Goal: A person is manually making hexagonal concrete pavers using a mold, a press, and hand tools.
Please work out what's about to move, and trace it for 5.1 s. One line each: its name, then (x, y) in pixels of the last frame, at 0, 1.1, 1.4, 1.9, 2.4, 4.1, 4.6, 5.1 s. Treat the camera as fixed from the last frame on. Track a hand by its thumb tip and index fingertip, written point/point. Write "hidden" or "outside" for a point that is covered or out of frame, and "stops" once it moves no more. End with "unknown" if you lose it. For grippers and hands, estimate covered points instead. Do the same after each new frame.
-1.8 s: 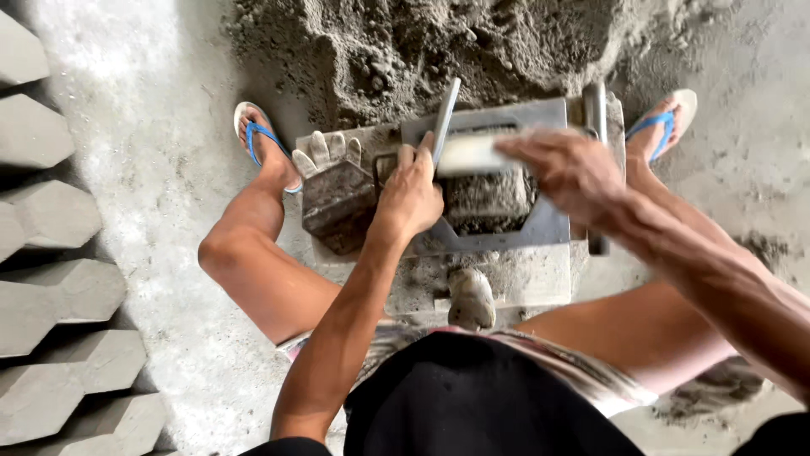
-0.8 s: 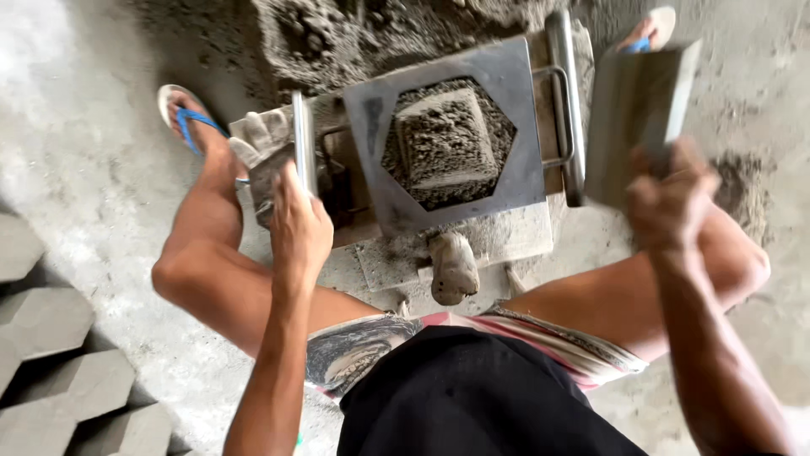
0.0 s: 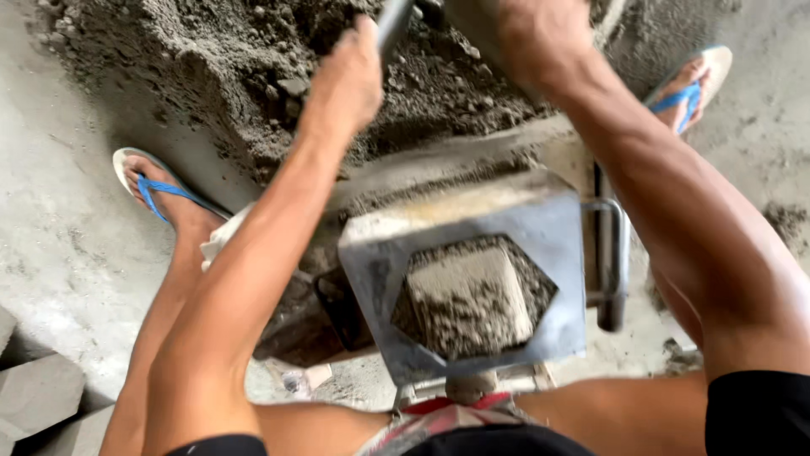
metal scraper plate: (392, 25) (392, 98) stops
metal scraper plate: (478, 28) hidden hidden (507, 35) stops
wooden hexagonal tamper: (304, 377) (304, 377) (300, 390) (265, 394) (455, 328) (506, 261) (482, 258) (488, 282)
steel pipe: (613, 260) (613, 260) (613, 260) (613, 260) (613, 260) (602, 338) (519, 321) (541, 350)
left hand: (370, 57)/(370, 42) outside (279, 368)/(253, 369) (261, 405)/(232, 400) (520, 340)/(473, 272) (440, 256)/(433, 234) (437, 261)/(423, 246) (416, 268)/(429, 248)
right hand: (525, 80)/(524, 64) outside outside outside (640, 172)/(675, 146) (569, 442)/(579, 424) (539, 341)/(572, 358) (522, 369)/(514, 339)

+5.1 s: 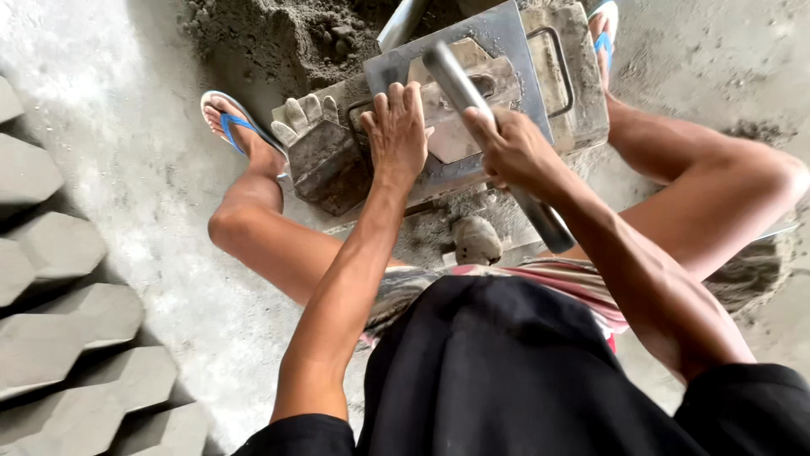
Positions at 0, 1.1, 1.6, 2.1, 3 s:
wooden hexagonal tamper: (456, 99) (463, 103) (467, 80) (245, 332) (314, 328)
steel pipe: (497, 146) (547, 60) (667, 104) stops
left hand: (411, 120)/(416, 83) (496, 125)/(461, 74) (471, 120)/(446, 68) (269, 304)/(235, 310) (438, 150)/(395, 128)
right hand: (472, 119)/(477, 140) (551, 96)/(562, 84) (531, 89)/(510, 67) (280, 272)/(276, 277) (463, 72)/(486, 23)

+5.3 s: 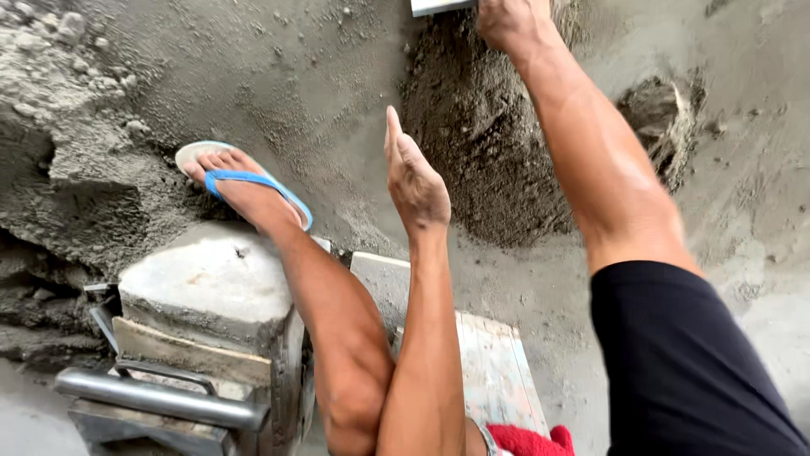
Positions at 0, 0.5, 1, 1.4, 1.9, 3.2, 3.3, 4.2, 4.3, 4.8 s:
metal scraper plate: hidden (507, 60) (424, 67) (725, 92) (618, 175) (377, 362) outside (106, 426) (119, 451) outside
left hand: (404, 134)/(395, 102) (440, 159)/(432, 130) (418, 162)/(407, 133) (478, 172)/(473, 135) (473, 190)/(471, 155) outside outside outside outside outside

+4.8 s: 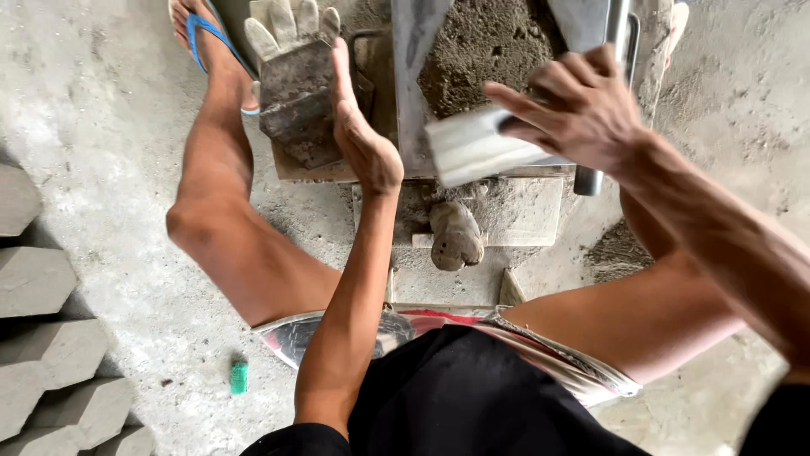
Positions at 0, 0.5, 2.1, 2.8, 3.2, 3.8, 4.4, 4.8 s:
metal scraper plate: (487, 142) (567, 61) (591, 53) (584, 66) (531, 74) (772, 154) (708, 301) hidden
left hand: (337, 105)/(329, 46) (454, 51)/outside (458, 59)/(460, 8) (477, 68)/(450, 21) (482, 65)/(452, 18) (671, 82)/outside outside/(805, 278) outside
right hand: (494, 111)/(488, 74) outside outside/(664, 2) (655, 11)/(658, 30) (549, 58)/(562, 68) outside (683, 314)/(736, 315) outside

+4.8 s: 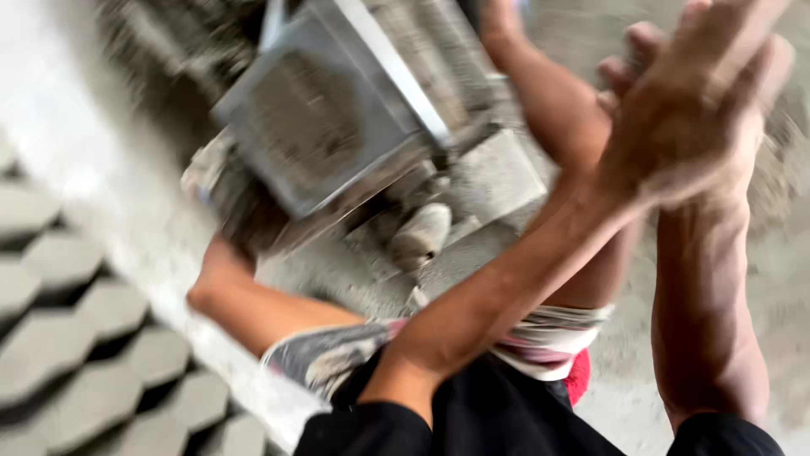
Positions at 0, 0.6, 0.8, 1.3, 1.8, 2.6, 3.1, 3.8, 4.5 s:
steel pipe: (395, 70) (395, 70) (395, 70) (395, 70) (398, 54) (411, 95) (292, 160) (290, 167) (307, 163)
dark metal hexagonal press plate: (243, 203) (243, 203) (256, 198) (227, 203) (322, 115) (327, 115) (329, 115) (330, 127) (334, 118)
left hand: (665, 32)/(641, 3) (215, 191)/(218, 182) (286, 197)/(257, 194) (244, 198)/(218, 198) (347, 128)/(317, 100) (362, 105)/(315, 80) (370, 180)/(275, 137) (352, 179)/(265, 132) (365, 173)/(268, 134)
right hand: (683, 70)/(709, 27) (260, 177)/(238, 137) (280, 181)/(256, 151) (436, 52)/(456, 27) (434, 61)/(456, 49) (424, 61)/(439, 40) (290, 151)/(318, 174) (280, 126)/(295, 127) (284, 132)/(316, 143)

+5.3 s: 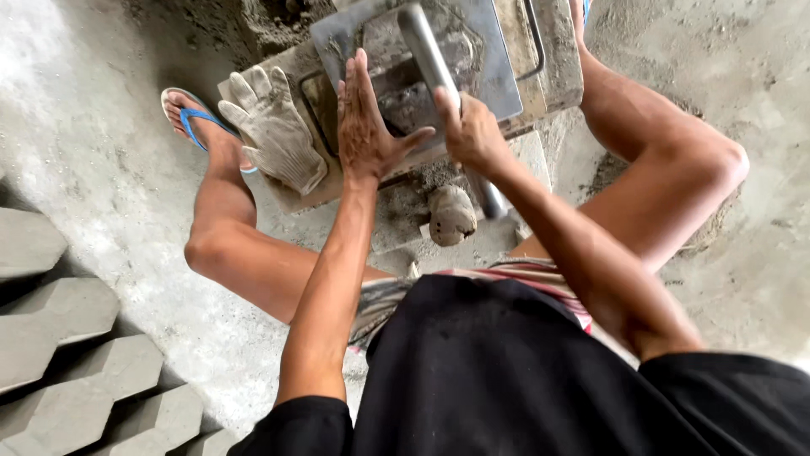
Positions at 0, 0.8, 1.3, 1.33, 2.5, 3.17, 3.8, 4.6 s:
steel mold with hexagonal cavity: (418, 70) (421, 86) (432, 111) (431, 117) (468, 224) (446, 198) stops
steel pipe: (453, 111) (539, 2) (520, 103) stops
dark metal hexagonal press plate: (415, 73) (425, 89) (435, 104) (438, 121) (470, 237) (459, 236) (461, 230) (333, 148)
left hand: (437, 140)/(364, 71) (306, 75)/(315, 87) (320, 126)/(336, 133) (328, 140)/(331, 139) (367, 216)/(375, 232) (378, 214)/(386, 213) (457, 254)/(452, 226) (338, 168)/(303, 133)
right hand: (446, 91)/(445, 108) (544, 18)/(561, 41) (533, 20)/(527, 24) (525, 12)/(517, 18) (555, 183)/(532, 195) (525, 172)/(521, 168) (480, 251)/(472, 229) (354, 161)/(320, 128)

